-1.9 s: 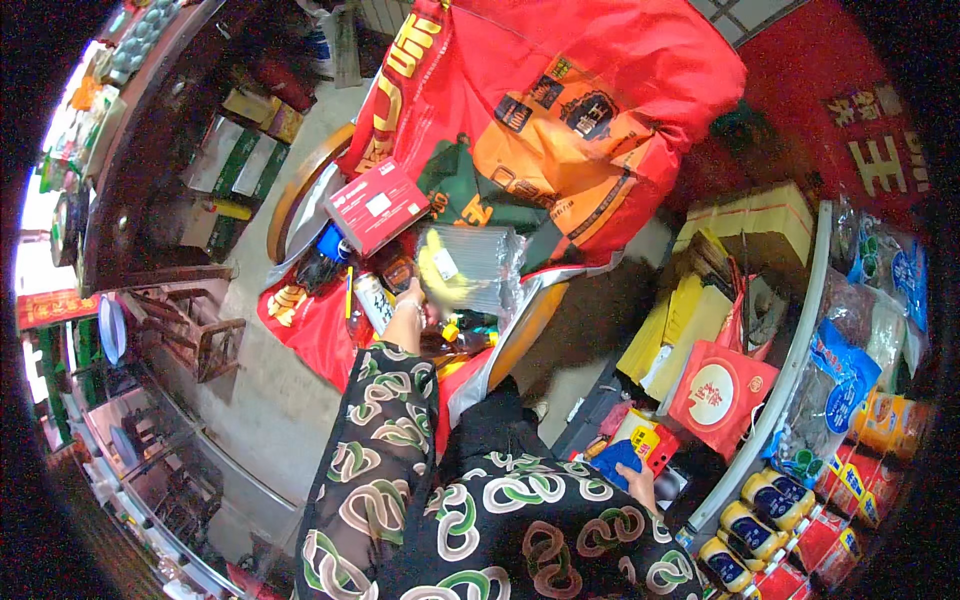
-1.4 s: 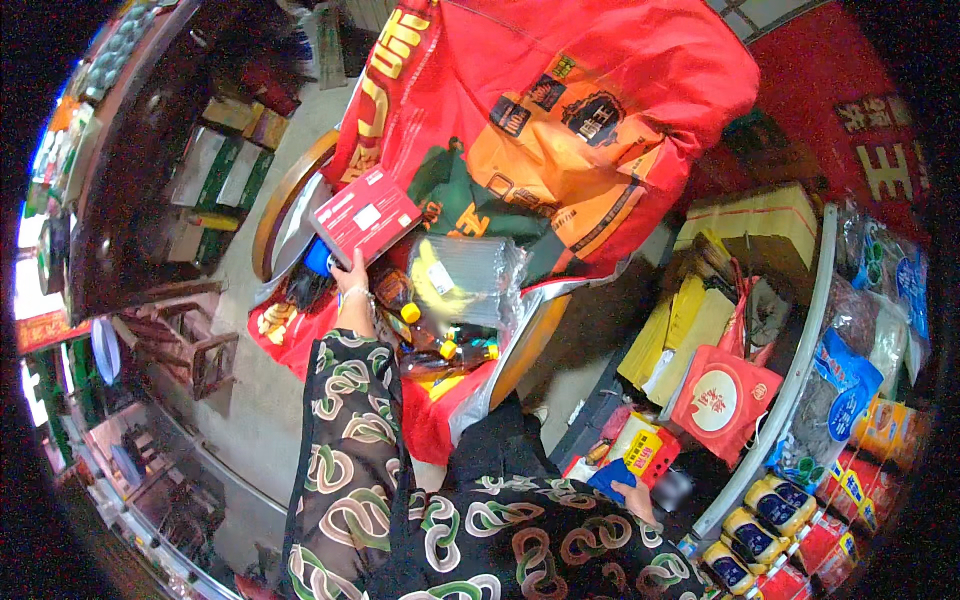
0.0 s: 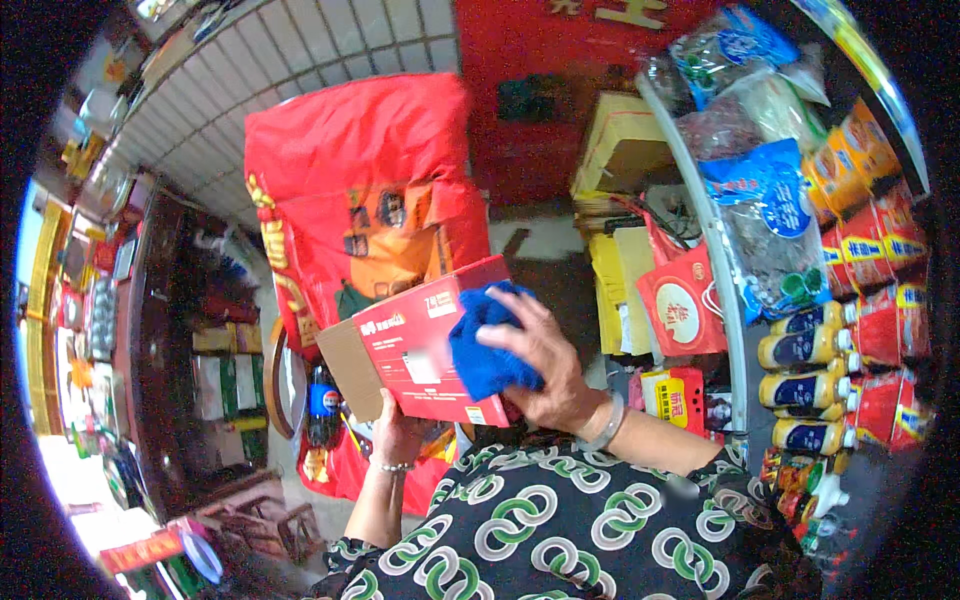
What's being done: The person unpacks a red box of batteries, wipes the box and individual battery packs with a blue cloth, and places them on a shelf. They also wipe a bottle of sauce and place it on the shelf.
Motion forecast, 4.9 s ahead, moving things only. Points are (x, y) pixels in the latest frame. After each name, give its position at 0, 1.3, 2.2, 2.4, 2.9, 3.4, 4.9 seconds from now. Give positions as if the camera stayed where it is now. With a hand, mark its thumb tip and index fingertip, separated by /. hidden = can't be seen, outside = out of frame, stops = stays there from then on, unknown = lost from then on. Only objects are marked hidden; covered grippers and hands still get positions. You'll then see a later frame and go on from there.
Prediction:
red cardboard battery box: (432, 348) (559, 369) (540, 337) (510, 337) (516, 319) (546, 304) (552, 311)
blue cloth: (489, 345) (579, 317) (661, 254) (532, 323) (642, 296) (517, 350) (591, 279)
left hand: (379, 386)/(406, 368) (489, 391)/(491, 324) (456, 355)/(458, 325) (451, 352)/(456, 328) (439, 349)/(448, 330) (454, 346)/(468, 330) (478, 314)/(460, 297)
right hand: (494, 382)/(485, 332) (612, 297)/(585, 263) (658, 273)/(642, 239) (554, 348)/(513, 324) (657, 312)/(635, 300) (516, 406)/(510, 399) (579, 292)/(558, 254)

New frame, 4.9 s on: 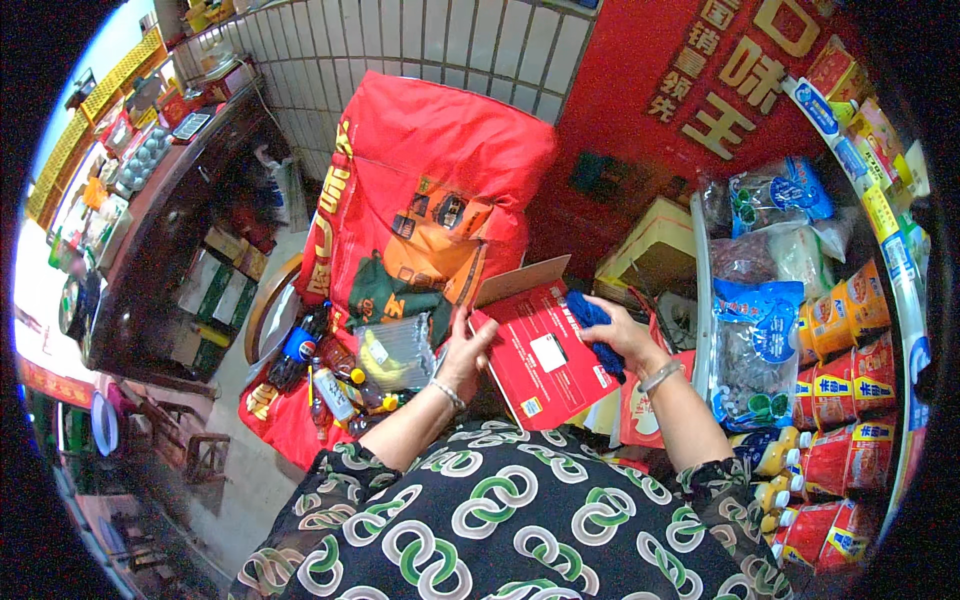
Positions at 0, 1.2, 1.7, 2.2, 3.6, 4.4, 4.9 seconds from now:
red cardboard battery box: (546, 352) (578, 393) (582, 387) (562, 392) (588, 365) (540, 422) (522, 411)
blue cloth: (594, 330) (618, 318) (627, 346) (636, 376) hidden (562, 357) (584, 327)
left hand: (492, 319)/(479, 303) (560, 379)/(562, 311) (557, 372)/(567, 317) (540, 359)/(544, 323) (514, 365)/(533, 324) (472, 299)/(528, 321) (468, 350)/(508, 333)
right hand: (581, 335)/(574, 301) (599, 296)/(597, 305) (654, 313)/(636, 303) (652, 399)/(637, 381) (596, 323)/(578, 317) (538, 330)/(540, 335) (612, 323)/(598, 318)

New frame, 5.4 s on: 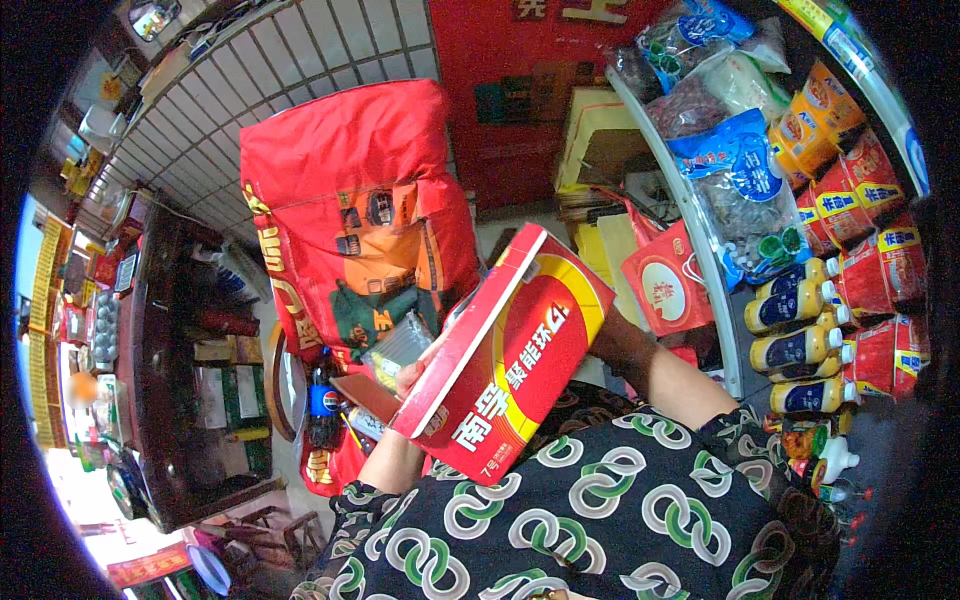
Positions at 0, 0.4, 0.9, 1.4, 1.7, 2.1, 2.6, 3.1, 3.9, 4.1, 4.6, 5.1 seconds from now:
red cardboard battery box: (502, 357) (476, 360) (447, 331) (418, 295) (381, 306) (303, 304) (418, 336) (448, 348) (482, 344) (462, 332) (464, 330) (443, 332)
blue cloth: (561, 240) (568, 226) (579, 203) (423, 384) (479, 298) (428, 365) (497, 327) (528, 364) (527, 391) (498, 381) (508, 367) (482, 314)
left hand: (444, 351)/(467, 313) (439, 357)/(457, 323) (439, 361)/(455, 330) (428, 360)/(445, 332) (392, 341)/(407, 313) (332, 331)/(344, 304) (389, 368)/(381, 343) (428, 366)/(408, 338) (461, 344)/(461, 308) (443, 327)/(450, 299) (429, 347)/(389, 340) (430, 371)/(424, 354)
right hand: (542, 308)/(529, 281) (495, 340)/(487, 295) (587, 216)/(574, 185) (468, 418)/(451, 423) (515, 283)/(486, 272) (457, 361)/(418, 341) (481, 319)/(473, 302) (484, 348)/(488, 333) (506, 355)/(501, 362) (488, 345)/(480, 357) (490, 339)/(491, 335) (465, 286)/(455, 283)

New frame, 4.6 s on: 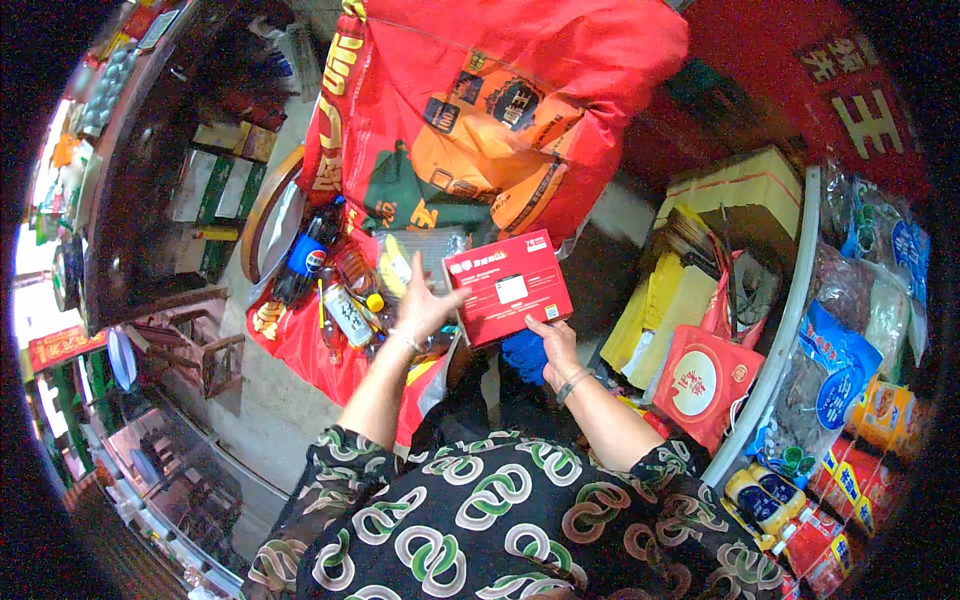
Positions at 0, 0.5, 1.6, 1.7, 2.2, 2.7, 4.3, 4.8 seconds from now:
red cardboard battery box: (509, 288) (491, 288) (496, 274) stops
blue cloth: (526, 354) (551, 312) hidden hidden (574, 332) (570, 343) stops
red blister pack of batteries: hidden hidden (501, 300) (501, 300) (501, 300) (501, 300) (519, 314) (516, 326)
left hand: (465, 290)/(424, 249) (448, 308)/(451, 283) (444, 303)/(447, 278) (443, 302)/(446, 279) (436, 293)/(441, 273) (434, 291)/(439, 273) (492, 308)/(491, 307) (487, 329)/(496, 319)
right hand: (529, 316)/(530, 308) (559, 277)/(542, 249) (543, 318)/(578, 277) (536, 319)/(572, 268) (568, 293)/(564, 294) (566, 308)/(563, 308) (564, 310)/(569, 301) (557, 317)/(566, 303)

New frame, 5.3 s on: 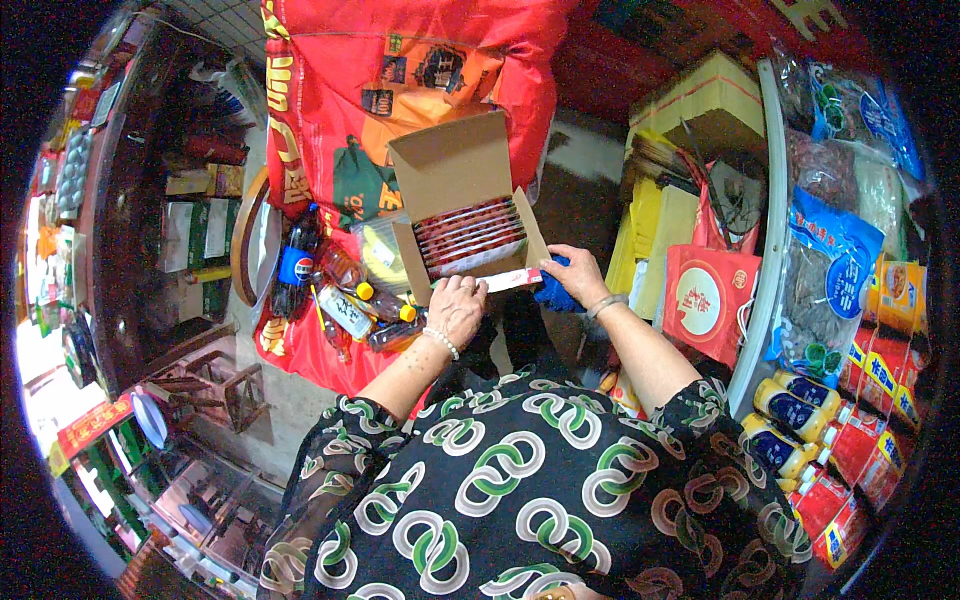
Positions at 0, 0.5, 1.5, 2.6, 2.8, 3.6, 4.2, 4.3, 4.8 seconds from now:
left hand: (477, 299)/(481, 284) (469, 264)/(473, 254) (473, 273)/(479, 261) (471, 280)/(474, 256) (469, 276)/(468, 250) (475, 291)/(475, 281) (475, 291)/(475, 282) (475, 289)/(476, 283) (478, 281)/(480, 275)

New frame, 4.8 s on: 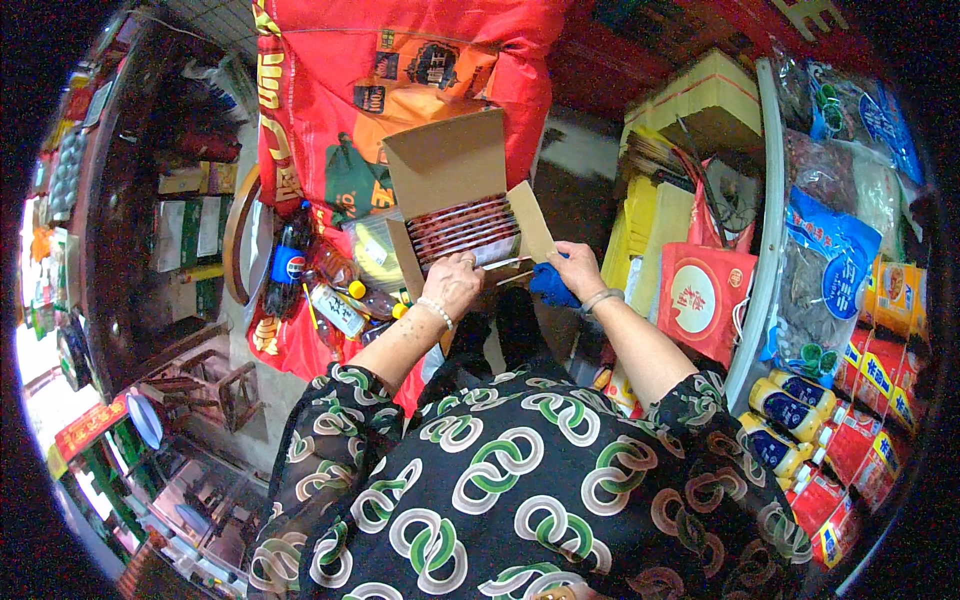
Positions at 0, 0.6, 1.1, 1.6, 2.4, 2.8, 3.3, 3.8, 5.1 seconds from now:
blue cloth: (550, 285) (551, 285) (549, 284) (554, 294) (554, 296) (562, 257) (492, 243) (503, 233) (595, 216)
red blister pack of batteries: (502, 279) (487, 262) (489, 254) (489, 254) (499, 255) (475, 226) (501, 250) (502, 243) (489, 251)
left hand: (473, 279)/(474, 273) (459, 272)/(456, 273) (462, 256)/(463, 254) (462, 255)/(459, 251) (472, 259)/(469, 255) (454, 219)/(464, 202) (483, 246)/(491, 224) (481, 248)/(492, 225) (458, 235)/(492, 223)
right hand: (549, 253)/(548, 248) (548, 254)/(547, 247) (547, 253)/(546, 246) (541, 269)/(548, 254) (542, 269)/(550, 258) (572, 226)/(569, 213) (515, 262)/(499, 242) (533, 245)/(509, 217) (617, 196)/(605, 166)

